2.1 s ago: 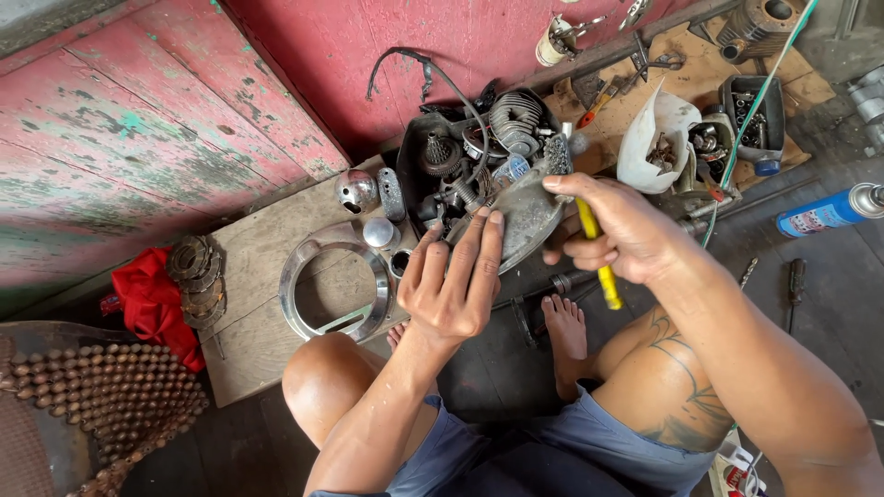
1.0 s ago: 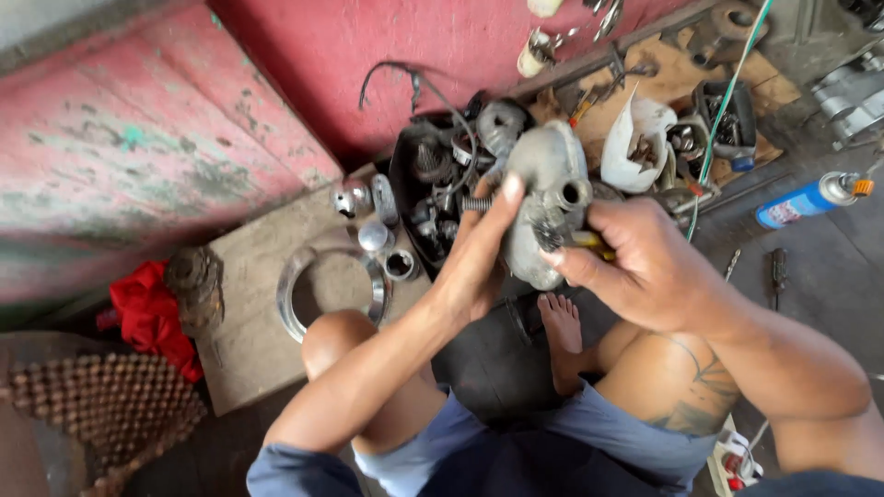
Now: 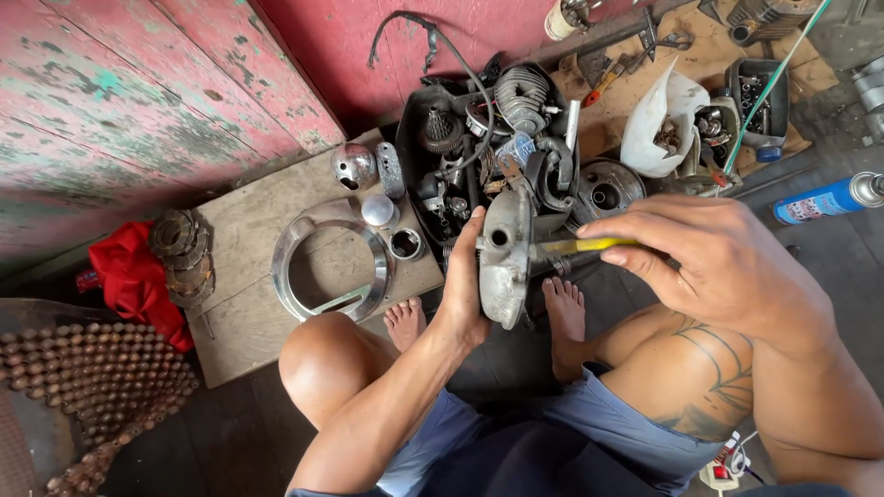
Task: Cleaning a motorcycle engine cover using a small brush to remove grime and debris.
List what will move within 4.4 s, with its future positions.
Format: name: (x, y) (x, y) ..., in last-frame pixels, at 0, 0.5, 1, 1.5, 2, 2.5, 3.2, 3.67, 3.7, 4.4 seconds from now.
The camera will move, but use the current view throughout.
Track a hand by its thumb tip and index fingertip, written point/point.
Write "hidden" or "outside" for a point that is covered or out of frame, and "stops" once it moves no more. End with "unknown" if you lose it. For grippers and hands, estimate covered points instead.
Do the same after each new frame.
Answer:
gray metal engine cover: (506, 257) (500, 249) (505, 251) (513, 254) (513, 251) (504, 249) (486, 234) (502, 240) stops
yellow-handled wire brush: (608, 244) (590, 254) (586, 276) (591, 271) (586, 269) (571, 278) (586, 263) (603, 252) (599, 264) (597, 257)
left hand: (479, 211)/(522, 217) (458, 207)/(505, 211) (463, 208)/(500, 208) (472, 208)/(506, 217) (476, 208)/(508, 213) (466, 203)/(503, 217) (434, 198)/(460, 213) (454, 200)/(479, 220) (456, 201)/(482, 221) (458, 203)/(494, 206)
right hand: (604, 255)/(587, 236) (595, 259)/(581, 242) (593, 285)/(570, 267) (601, 283)/(579, 265) (589, 277)/(573, 258) (571, 291)/(558, 270) (586, 266)/(580, 252) (600, 270)/(595, 263) (598, 276)/(594, 271) (601, 262)/(591, 246)

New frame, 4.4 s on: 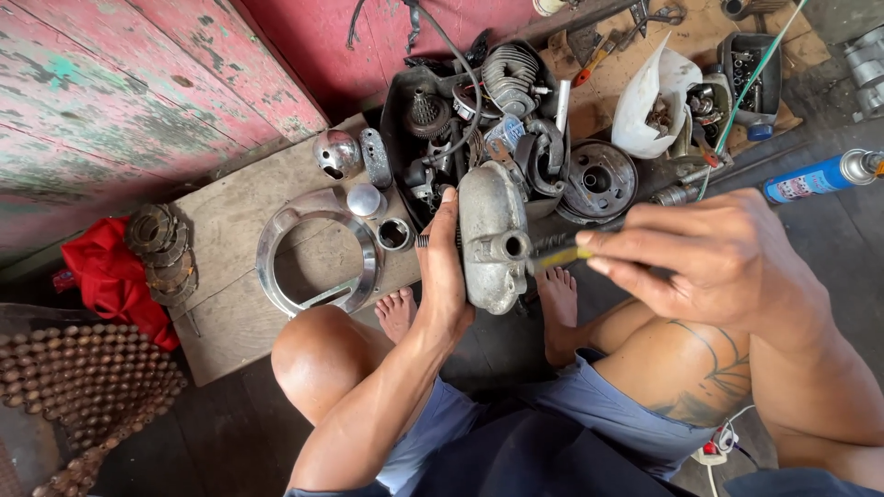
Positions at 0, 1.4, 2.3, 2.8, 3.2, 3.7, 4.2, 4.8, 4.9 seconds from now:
gray metal engine cover: (493, 237) (490, 237) (494, 234) (491, 239) (489, 242) (487, 244) (492, 246) (482, 251) (481, 251)
yellow-handled wire brush: (591, 251) (595, 254) (593, 264) (594, 253) (578, 265) (595, 249) (573, 268) (577, 276) (566, 278)
left hand: (445, 195)/(483, 196) (444, 197)/(480, 194) (450, 195)/(483, 196) (450, 201)/(484, 197) (451, 204)/(493, 200) (451, 209)/(485, 205) (452, 214)/(487, 203) (441, 214)/(489, 207) (442, 216)/(484, 206)
right hand: (595, 257)/(585, 240) (593, 268)/(588, 249) (595, 269)/(581, 265) (595, 257)/(585, 249) (572, 269)/(566, 259) (594, 250)/(586, 244) (566, 269)/(552, 265) (571, 281)/(564, 267) (564, 278)/(551, 264)

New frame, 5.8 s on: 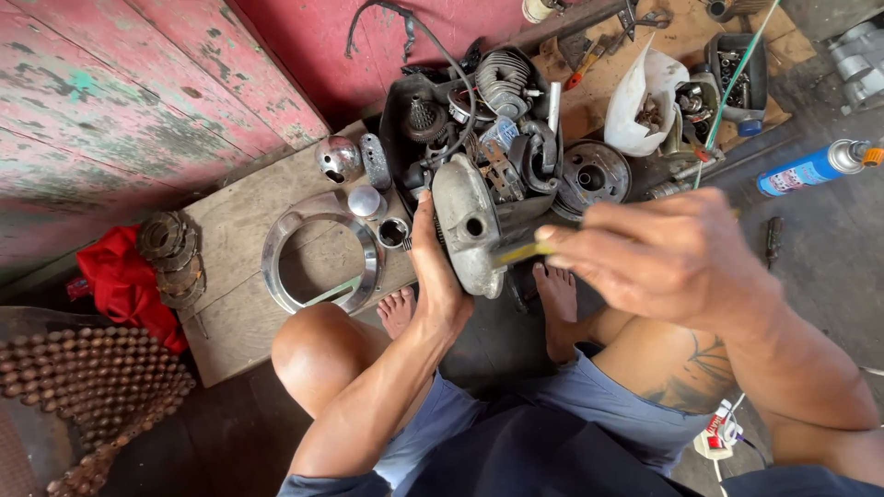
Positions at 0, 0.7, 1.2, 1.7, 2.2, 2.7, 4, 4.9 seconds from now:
gray metal engine cover: (468, 226) (470, 231) (470, 229) (464, 231) (460, 226) (465, 230) (475, 224) (428, 204)
yellow-handled wire brush: (558, 246) (547, 257) (568, 245) (563, 245) (563, 249) (581, 234) (565, 244) (558, 256)
left hand: (420, 196)/(469, 185) (427, 201)/(465, 191) (426, 200)/(468, 197) (419, 203)/(461, 189) (412, 199)/(450, 186) (423, 206)/(449, 191) (417, 219)/(403, 212) (367, 215)/(365, 178)
right hand: (554, 247)/(548, 245) (539, 267)/(531, 248) (565, 247)/(557, 247) (559, 251)/(544, 243) (560, 249)/(548, 245) (584, 235)/(573, 224) (565, 260)/(556, 241) (554, 270)/(544, 248)

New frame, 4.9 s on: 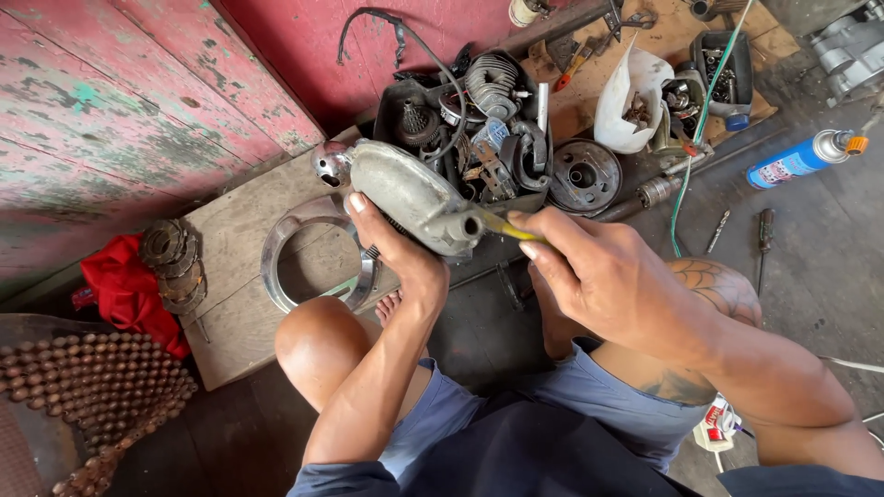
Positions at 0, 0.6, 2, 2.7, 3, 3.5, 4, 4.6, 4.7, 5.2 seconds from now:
gray metal engine cover: (412, 197) (423, 214) (435, 209) (435, 214) (464, 225) (498, 225) (476, 219) (482, 217) (479, 215) (495, 216)
yellow-handled wire brush: (532, 237) (532, 241) (587, 190) (551, 212) (559, 214) (561, 195) (575, 203) (567, 197) (566, 194) (584, 160)
left hand: (351, 208)/(351, 175) (366, 231)/(336, 179) (419, 233)/(338, 178) (422, 233)/(349, 181) (463, 234)/(393, 186) (509, 227)/(452, 175) (487, 219)/(421, 168) (488, 216)/(428, 166) (490, 214)/(423, 165) (511, 219)/(438, 156)
right hand: (529, 251)/(519, 231) (557, 257)/(533, 232) (589, 204)/(585, 180) (575, 231)/(574, 226) (587, 232)/(585, 230) (581, 206)/(577, 204) (590, 215)/(581, 209) (581, 210)/(577, 204) (576, 207)/(577, 201) (550, 207)/(552, 154)

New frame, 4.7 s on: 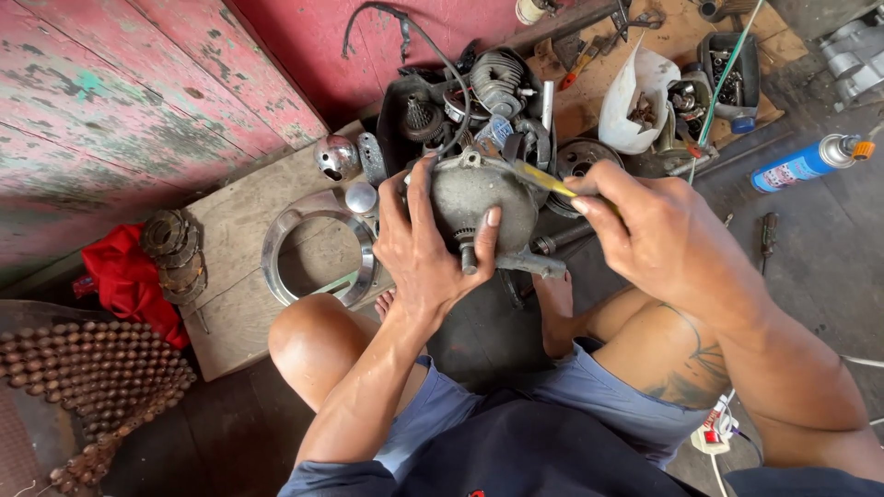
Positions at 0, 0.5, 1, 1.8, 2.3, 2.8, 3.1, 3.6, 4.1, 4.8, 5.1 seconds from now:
gray metal engine cover: (482, 210) (498, 211) (530, 214) (511, 176) (517, 223) (506, 222) (510, 226) (525, 253) (505, 222) (477, 190) (465, 181)
yellow-handled wire brush: (570, 192) (590, 158) (620, 148) (620, 143) (562, 186) (590, 190) (581, 188) (571, 206) (603, 192) (561, 201) (545, 187)
left hand: (493, 209)/(428, 157) (514, 214)/(443, 149) (494, 300)/(465, 141) (517, 187)/(500, 189) (508, 210)/(503, 216) (495, 209)/(491, 224) (498, 211)/(490, 229) (520, 229)/(520, 234) (492, 216)/(484, 230) (491, 212)/(473, 205) (488, 206)/(467, 200)
right hand: (580, 204)/(581, 199) (554, 203)/(558, 151) (593, 167)/(576, 164) (604, 146)/(615, 123) (565, 186)/(579, 191) (586, 197)/(591, 186) (582, 193)/(588, 198) (576, 209)/(579, 207) (602, 205)/(599, 160) (578, 223)/(570, 197) (567, 212)/(555, 190)

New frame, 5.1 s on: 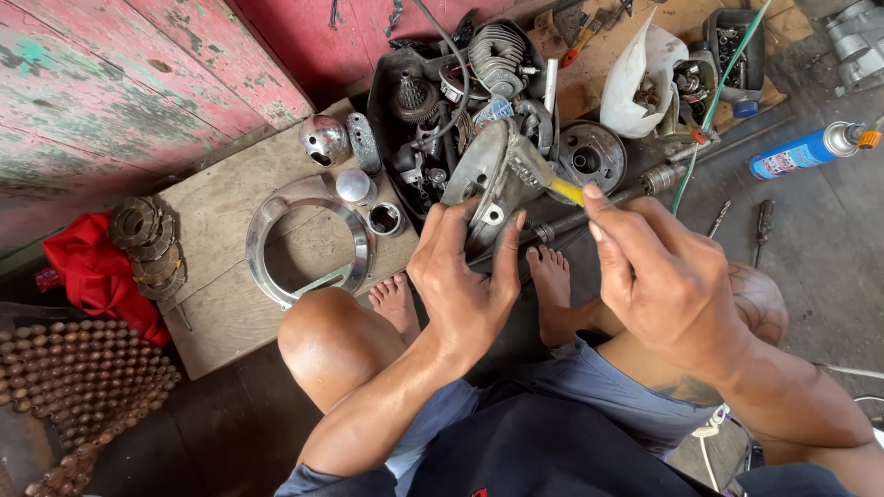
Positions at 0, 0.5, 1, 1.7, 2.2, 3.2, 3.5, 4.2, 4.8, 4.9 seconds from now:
gray metal engine cover: (488, 186) (489, 187) (484, 182) (497, 192) (499, 193) (496, 182) (490, 187) (508, 196) stops
yellow-handled wire brush: (577, 195) (593, 190) (587, 193) (590, 193) (593, 199) (606, 197) (591, 196) (587, 205) (600, 208) (597, 193)
left hand: (513, 216)/(490, 208) (515, 217)/(486, 206) (522, 218)/(491, 215) (530, 221)/(500, 218) (529, 224)/(501, 216) (527, 222)/(502, 222) (524, 223)/(499, 218) (537, 230)/(513, 223) stops
right hand: (601, 224)/(589, 199) (613, 211)/(616, 220) (605, 214)/(613, 214) (609, 216)/(613, 215) (603, 213)/(619, 236) (631, 220)/(632, 208) (610, 217)/(622, 223) (604, 226)/(608, 229) (611, 228)/(608, 218) (612, 211)/(618, 215)

